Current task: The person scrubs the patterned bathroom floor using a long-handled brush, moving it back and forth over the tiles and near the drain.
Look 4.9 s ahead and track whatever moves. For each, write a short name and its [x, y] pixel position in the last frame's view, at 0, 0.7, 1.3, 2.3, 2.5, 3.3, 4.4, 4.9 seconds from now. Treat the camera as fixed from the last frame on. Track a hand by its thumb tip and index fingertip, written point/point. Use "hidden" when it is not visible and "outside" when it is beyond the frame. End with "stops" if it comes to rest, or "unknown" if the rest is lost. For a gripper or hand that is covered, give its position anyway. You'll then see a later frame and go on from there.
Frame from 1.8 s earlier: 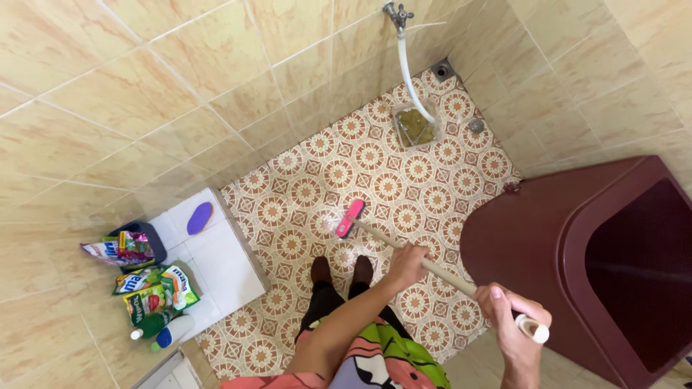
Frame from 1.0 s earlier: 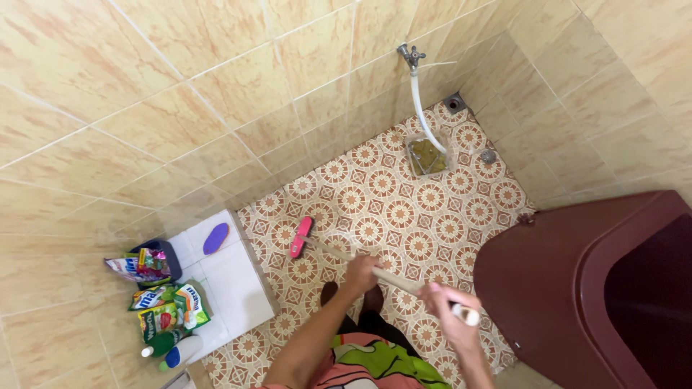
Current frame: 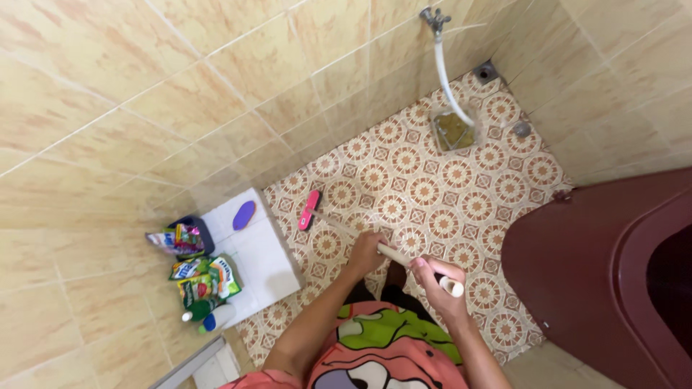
long-handled pink scrub brush: [386, 251] [404, 258] [325, 236] [399, 256] [381, 251] [357, 262] [386, 270] [336, 262]
left hand: [393, 249]/[384, 248] [407, 260]/[411, 260] [331, 235]/[331, 233] [402, 262]/[405, 260] [387, 254]/[390, 254] [360, 265]/[362, 262] [387, 271]/[394, 269] [340, 257]/[338, 258]
right hand: [422, 261]/[413, 270] [429, 274]/[429, 301] [338, 258]/[336, 272] [433, 275]/[419, 303] [412, 268]/[398, 289] [388, 281]/[384, 280] [404, 281]/[421, 311] [366, 280]/[364, 297]

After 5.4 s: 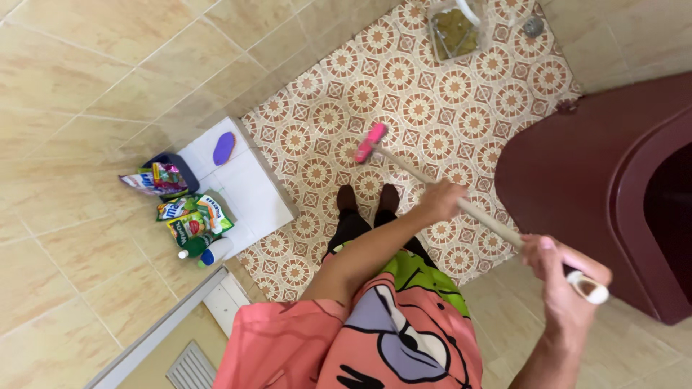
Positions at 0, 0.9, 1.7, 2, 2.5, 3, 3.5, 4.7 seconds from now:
long-handled pink scrub brush: [472, 211] [389, 170] [351, 195] [384, 213] [448, 220] [407, 198] [551, 197] [536, 206]
left hand: [462, 209]/[461, 209] [396, 165]/[389, 166] [355, 192]/[352, 192] [385, 211]/[384, 209] [442, 214]/[446, 213] [401, 193]/[403, 189] [528, 195]/[535, 192] [512, 202]/[514, 203]
right hand: [544, 240]/[529, 262] [428, 171]/[419, 202] [384, 217]/[380, 230] [429, 246]/[422, 247] [514, 245]/[498, 276] [460, 224]/[459, 242] [635, 206]/[629, 232] [641, 251]/[637, 278]

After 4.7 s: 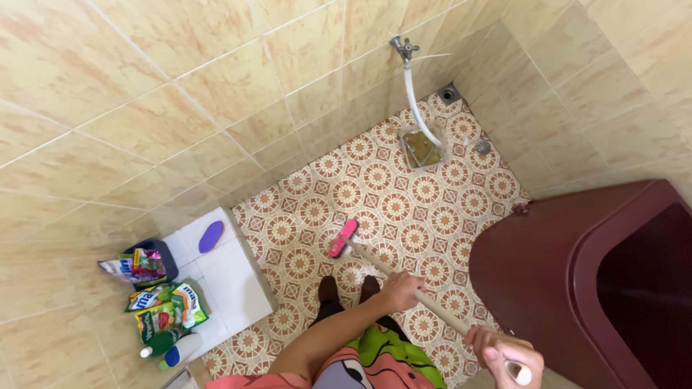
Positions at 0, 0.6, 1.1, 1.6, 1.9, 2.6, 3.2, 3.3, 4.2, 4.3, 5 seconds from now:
long-handled pink scrub brush: [428, 303] [376, 277] [348, 273] [355, 280] [318, 263] [387, 289] [317, 265] [304, 266] [361, 268] [352, 266] [337, 253]
left hand: [419, 297]/[420, 299] [375, 274]/[371, 276] [353, 268]/[350, 265] [361, 276]/[362, 277] [324, 256]/[323, 259] [385, 287]/[387, 286] [319, 260]/[319, 262] [303, 263]/[303, 261] [369, 262]/[364, 266] [358, 261]/[358, 262] [337, 251]/[337, 249]
right hand: [487, 347]/[489, 373] [428, 298]/[425, 323] [382, 304]/[386, 320] [372, 312]/[383, 340] [348, 284]/[342, 307] [418, 324]/[424, 352] [349, 287]/[352, 310] [331, 298]/[337, 315] [369, 300]/[384, 324] [361, 294]/[375, 319] [371, 265]/[373, 288]

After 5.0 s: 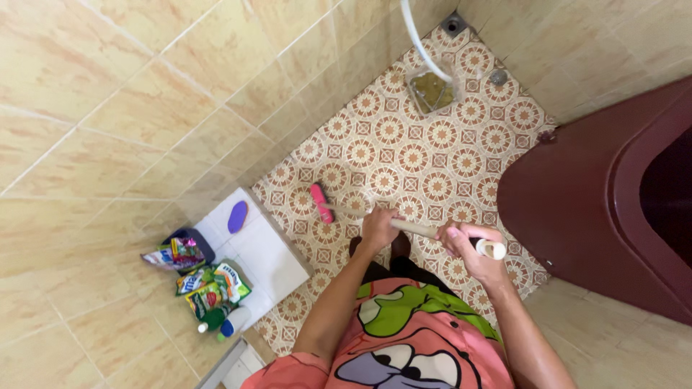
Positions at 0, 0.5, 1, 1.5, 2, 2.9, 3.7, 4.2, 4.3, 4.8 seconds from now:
long-handled pink scrub brush: [404, 226] [419, 232] [421, 218] [378, 201] [410, 198] [408, 216] [408, 233] [390, 240] [410, 240] [423, 231]
left hand: [400, 224]/[399, 222] [411, 233]/[416, 232] [423, 218]/[412, 221] [383, 208]/[378, 203] [411, 201]/[409, 199] [407, 220]/[404, 215] [408, 227]/[404, 230] [390, 238]/[388, 238] [407, 239]/[408, 241] [419, 231]/[424, 227]
right hand: [451, 230]/[459, 253] [470, 251]/[472, 267] [470, 236]/[464, 254] [405, 206]/[404, 222] [435, 205]/[434, 215] [450, 231]/[445, 242] [442, 242]/[446, 267] [429, 261]/[423, 265] [455, 259]/[449, 269] [468, 240]/[472, 269]

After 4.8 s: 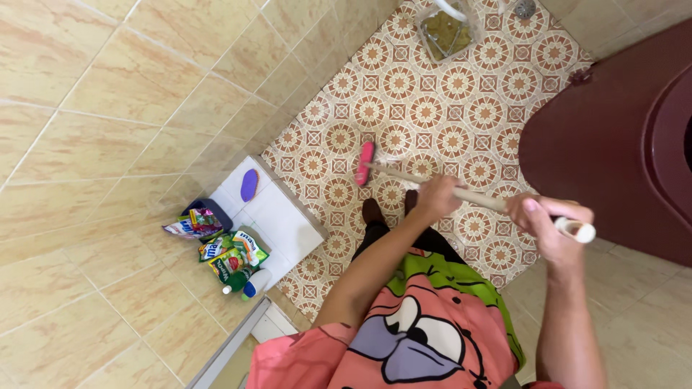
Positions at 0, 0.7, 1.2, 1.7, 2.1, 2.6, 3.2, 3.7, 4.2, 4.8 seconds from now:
long-handled pink scrub brush: [468, 196] [470, 205] [458, 203] [394, 203] [489, 216] [442, 208] [435, 220] [486, 226] [427, 218] [519, 231]
left hand: [461, 196]/[467, 192] [464, 203]/[468, 203] [452, 204]/[457, 203] [398, 202]/[393, 204] [487, 215]/[490, 216] [441, 205]/[441, 206] [433, 218]/[436, 218] [475, 225]/[480, 223] [420, 210]/[422, 212] [502, 229]/[507, 225]
right hand: [526, 202]/[528, 234] [514, 218]/[513, 234] [517, 208]/[510, 233] [434, 226]/[432, 240] [543, 230]/[534, 261] [504, 223]/[490, 246] [489, 236]/[483, 234] [554, 225]/[546, 259] [478, 222]/[473, 249] [607, 244]/[589, 280]

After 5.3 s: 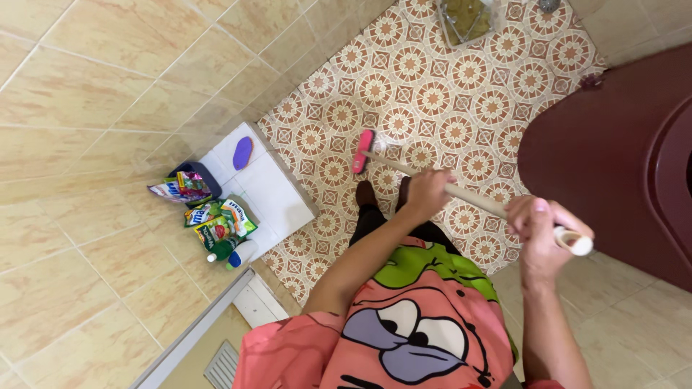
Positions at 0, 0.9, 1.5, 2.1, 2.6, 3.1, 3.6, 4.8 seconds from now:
long-handled pink scrub brush: [463, 194] [489, 200] [394, 188] [473, 214] [426, 198] [424, 211] [483, 212] [471, 216]
left hand: [449, 189]/[452, 190] [479, 197]/[483, 195] [388, 182]/[390, 181] [461, 208]/[468, 207] [424, 194]/[425, 194] [416, 207]/[417, 207] [472, 211]/[475, 212] [466, 214]/[467, 212]
right hand: [543, 198]/[522, 230] [547, 220]/[544, 260] [446, 199]/[438, 217] [533, 238]/[531, 268] [488, 209]/[474, 234] [486, 239]/[478, 247] [570, 229]/[547, 262] [534, 241]/[519, 272]

